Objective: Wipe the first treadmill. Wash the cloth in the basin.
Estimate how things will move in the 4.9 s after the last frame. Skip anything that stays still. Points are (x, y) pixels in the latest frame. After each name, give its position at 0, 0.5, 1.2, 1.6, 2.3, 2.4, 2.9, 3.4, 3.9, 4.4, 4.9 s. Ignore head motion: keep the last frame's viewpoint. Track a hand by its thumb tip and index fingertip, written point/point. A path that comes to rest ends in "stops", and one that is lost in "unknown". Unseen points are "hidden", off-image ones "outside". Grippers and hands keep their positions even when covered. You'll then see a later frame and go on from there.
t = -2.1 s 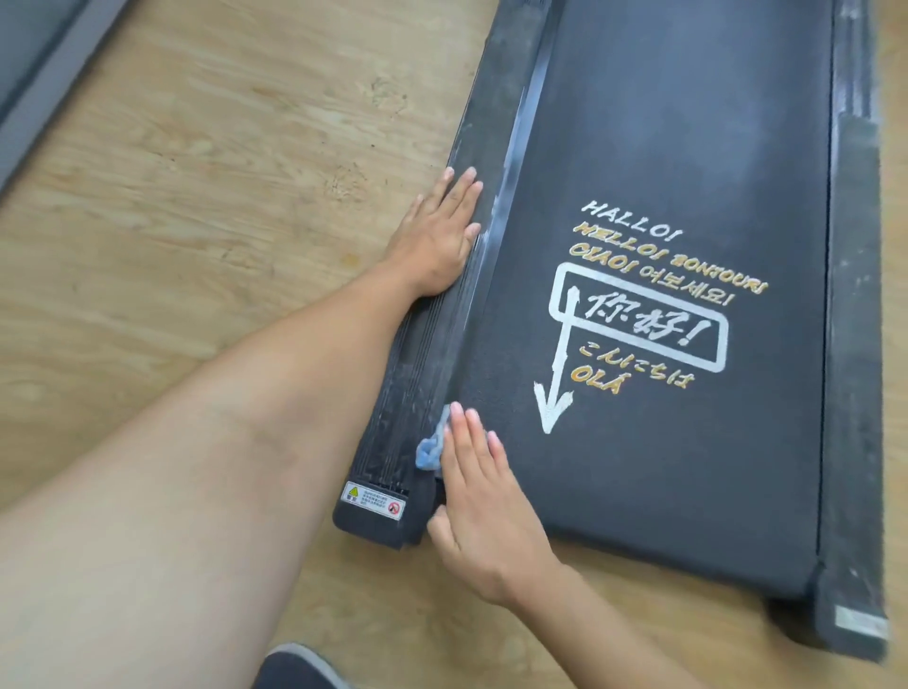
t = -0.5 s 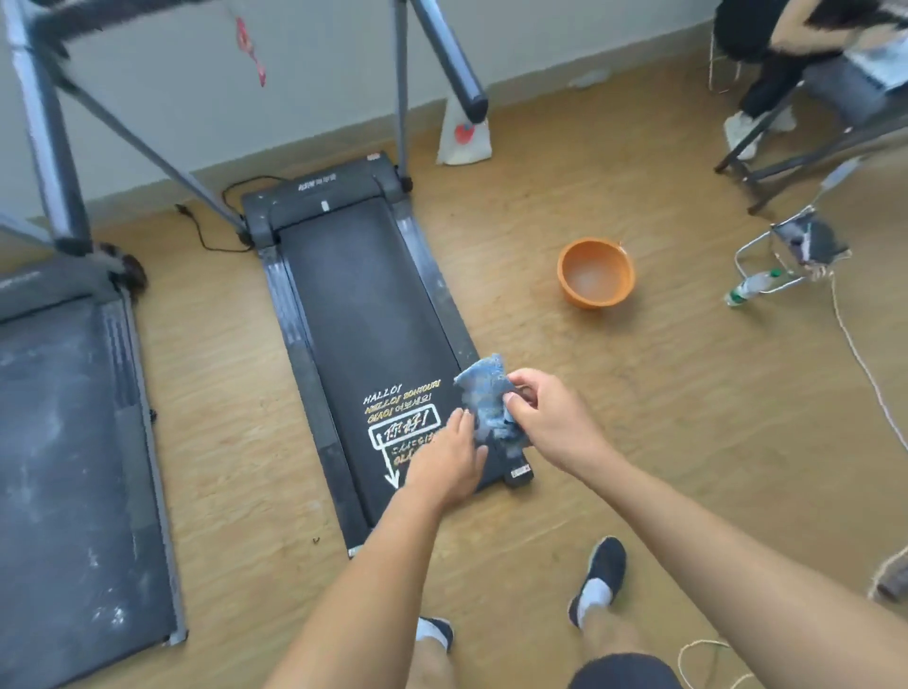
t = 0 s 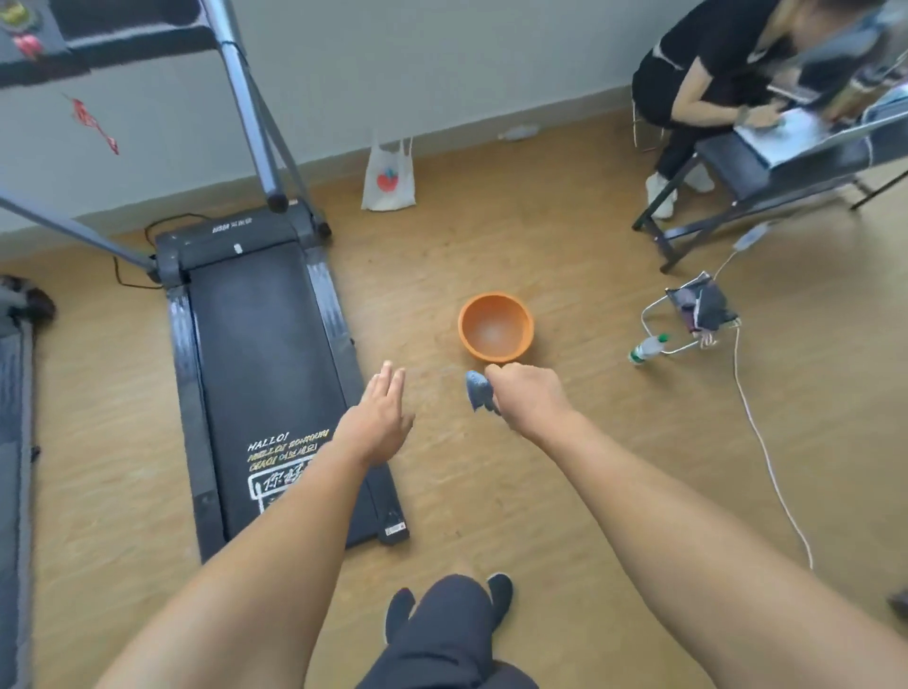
blue-gray striped cloth: (480, 392) (503, 273) (491, 327) (493, 331) (495, 327) (494, 325) (490, 324) (493, 330) stops
left hand: (410, 407)/(399, 366) (490, 280)/(488, 281) (480, 334)/(476, 331) (490, 332)/(488, 338) (481, 327)/(484, 336) (486, 323)/(489, 331) (481, 328)/(480, 328) (495, 336)/(489, 329) (487, 332)/(484, 337) (479, 336)/(469, 339) (479, 319)/(486, 322)
right hand: (504, 390)/(500, 385) (507, 273)/(514, 266) (500, 324)/(497, 319) (492, 329)/(499, 324) (501, 322)/(501, 325) (497, 321)/(498, 327) (495, 333)/(504, 329) (487, 323)/(490, 322) (504, 328)/(511, 322) (502, 325)/(493, 321) (483, 327)/(485, 329)

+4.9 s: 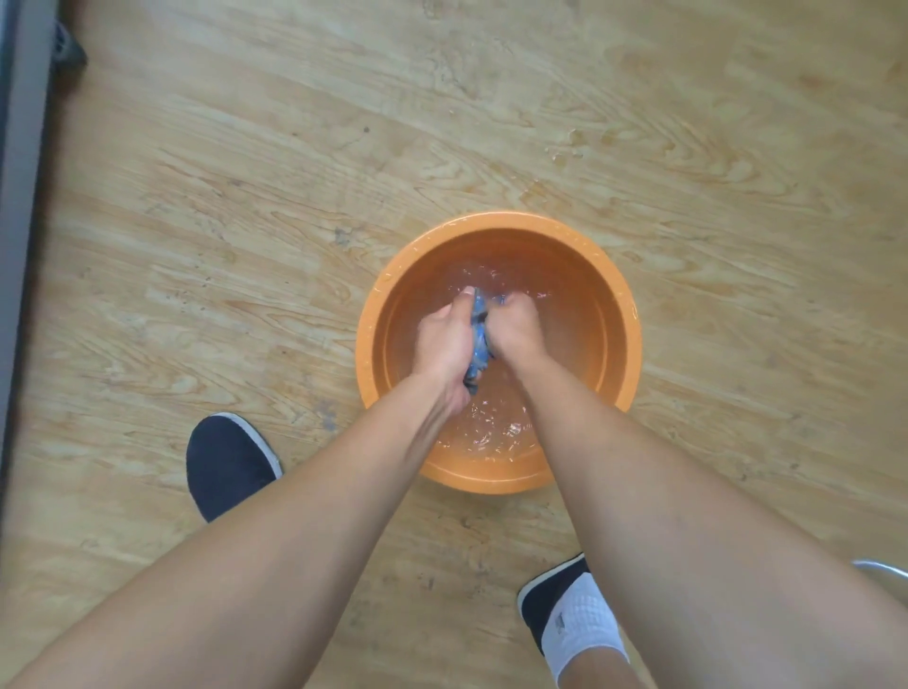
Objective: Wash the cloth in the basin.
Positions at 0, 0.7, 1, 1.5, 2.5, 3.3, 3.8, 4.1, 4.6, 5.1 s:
blue-gray striped cloth: (478, 341) (489, 317) (498, 368) (474, 353) (500, 325) (481, 340) (502, 336) (483, 347) (491, 361) (480, 350)
left hand: (475, 289)/(489, 310) (475, 321)/(493, 326) (512, 318)/(515, 335) (465, 321)/(481, 340) (497, 382)/(505, 363) (462, 298)/(450, 309) (490, 302)/(500, 340) (448, 330)/(433, 330) (474, 308)/(492, 327) (460, 327)/(456, 329)
right hand: (481, 303)/(479, 317) (479, 319)/(477, 315) (502, 316)/(504, 320) (477, 349)/(480, 366) (485, 335)/(502, 346) (520, 321)/(524, 320) (504, 328)/(507, 339) (521, 317)/(516, 324) (479, 283)/(490, 311) (490, 326)/(492, 346)

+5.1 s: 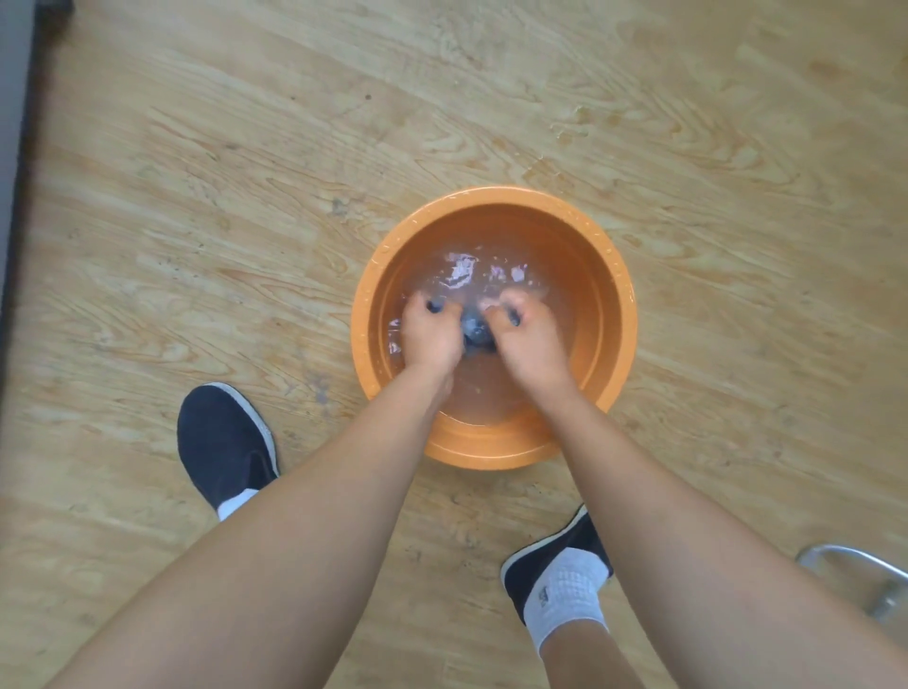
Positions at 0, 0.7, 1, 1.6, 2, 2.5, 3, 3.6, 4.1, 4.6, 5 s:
blue-gray striped cloth: (477, 328) (466, 317) (473, 305) (473, 337) (468, 312) (475, 331) (486, 307) (504, 370) (550, 359) hidden hidden
left hand: (457, 304)/(454, 306) (443, 308)/(439, 311) (459, 312)/(476, 310) (456, 314)/(454, 339) (470, 294)/(479, 310) (495, 315)/(485, 332) (484, 287)/(489, 310) (495, 298)/(509, 324) (531, 367)/(557, 327) (418, 348)/(464, 332) (434, 332)/(463, 316)
right hand: (487, 304)/(489, 324) (511, 271)/(505, 271) (479, 313)/(482, 330) (507, 303)/(510, 316) (472, 307)/(474, 329) (502, 306)/(493, 314) (481, 339)/(463, 328) (515, 317)/(496, 332) (575, 304)/(530, 302) (507, 298)/(514, 335) (515, 281)/(510, 320)

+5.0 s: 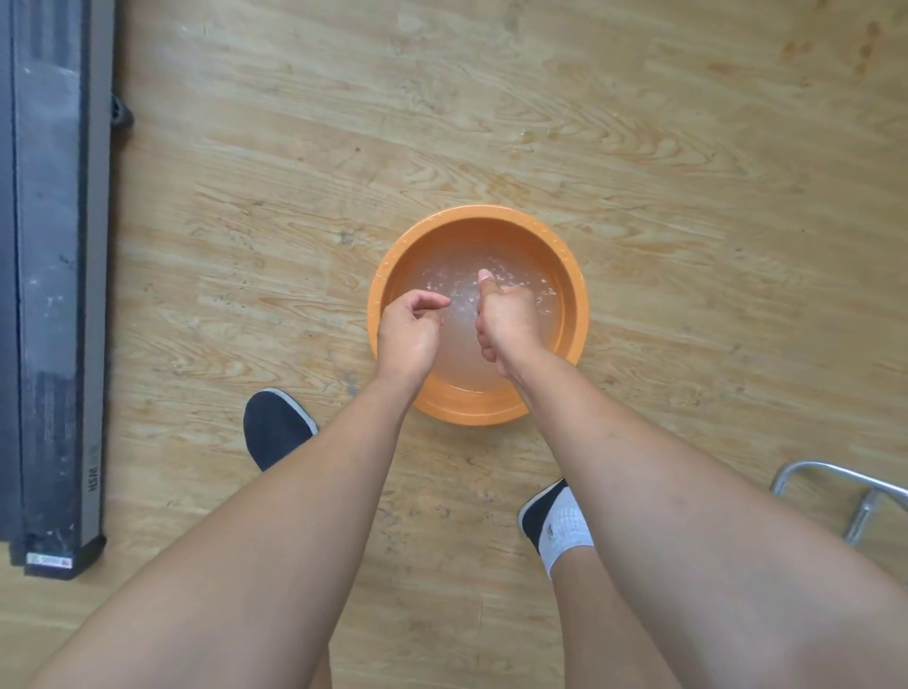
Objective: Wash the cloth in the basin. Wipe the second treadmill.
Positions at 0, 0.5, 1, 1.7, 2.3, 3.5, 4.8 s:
left hand: (430, 321)/(450, 307) (419, 426)/(421, 395) unknown
right hand: (486, 274)/(485, 305) (514, 332)/(520, 387) unknown

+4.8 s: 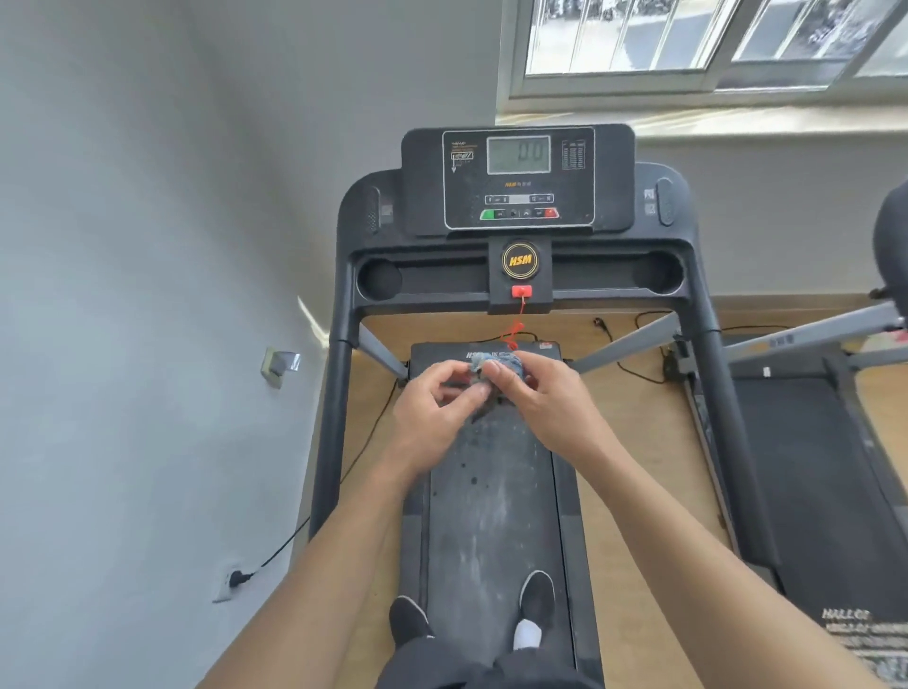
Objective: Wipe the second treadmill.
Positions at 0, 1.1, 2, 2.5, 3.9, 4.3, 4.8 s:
blue-gray striped cloth: (495, 371) (614, 368) (569, 404) (595, 394) (656, 383) (643, 392) (651, 388)
left hand: (487, 381)/(486, 371) (626, 417)/(590, 344) (519, 340)/(539, 339) (580, 379)/(521, 334) (617, 356)/(597, 350) (571, 345)/(572, 352) (609, 344)/(605, 363)
right hand: (490, 360)/(501, 392) (648, 345)/(634, 336) (598, 411)/(571, 427) (651, 368)/(624, 370) (721, 337)/(713, 337) (714, 405)/(693, 352) (718, 368)/(711, 329)

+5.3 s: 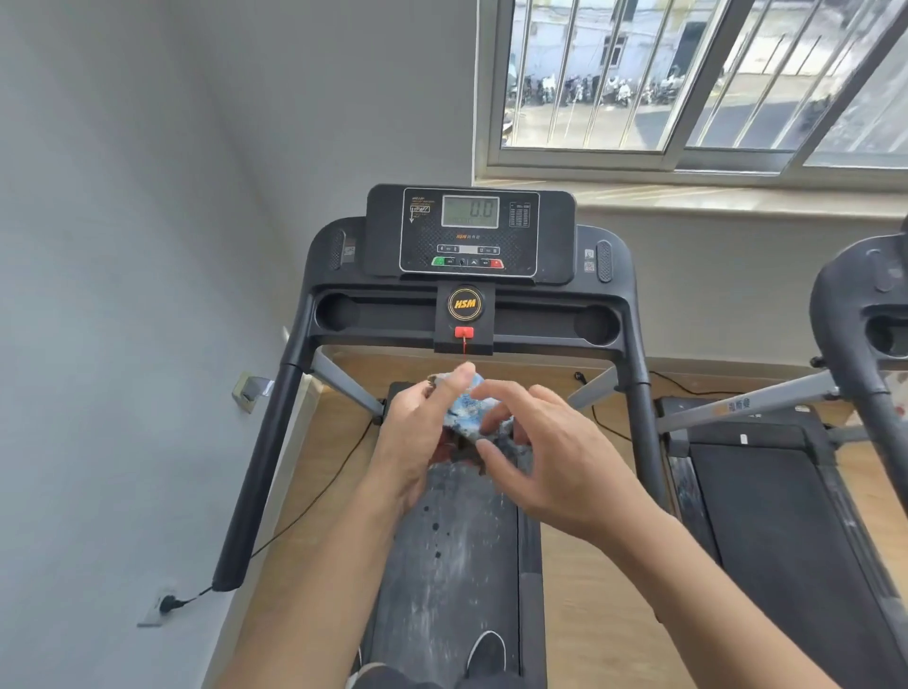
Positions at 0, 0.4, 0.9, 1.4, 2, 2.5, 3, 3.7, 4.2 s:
blue-gray striped cloth: (471, 415) (492, 400) (473, 414) (443, 431) (433, 469) (411, 430) (406, 447) stops
left hand: (466, 366)/(484, 390) (490, 371)/(494, 373) (461, 397)/(461, 396) (385, 455)/(388, 452) (410, 491)/(405, 479) (380, 453)/(381, 440) (391, 466)/(389, 454) stops
right hand: (481, 443)/(473, 391) (510, 402)/(496, 396) (478, 410)/(486, 407) (443, 426)/(450, 428) (432, 467)/(434, 462) (416, 434)/(415, 428) (413, 455)/(410, 442) (401, 460)/(407, 445) (402, 459)/(409, 440)

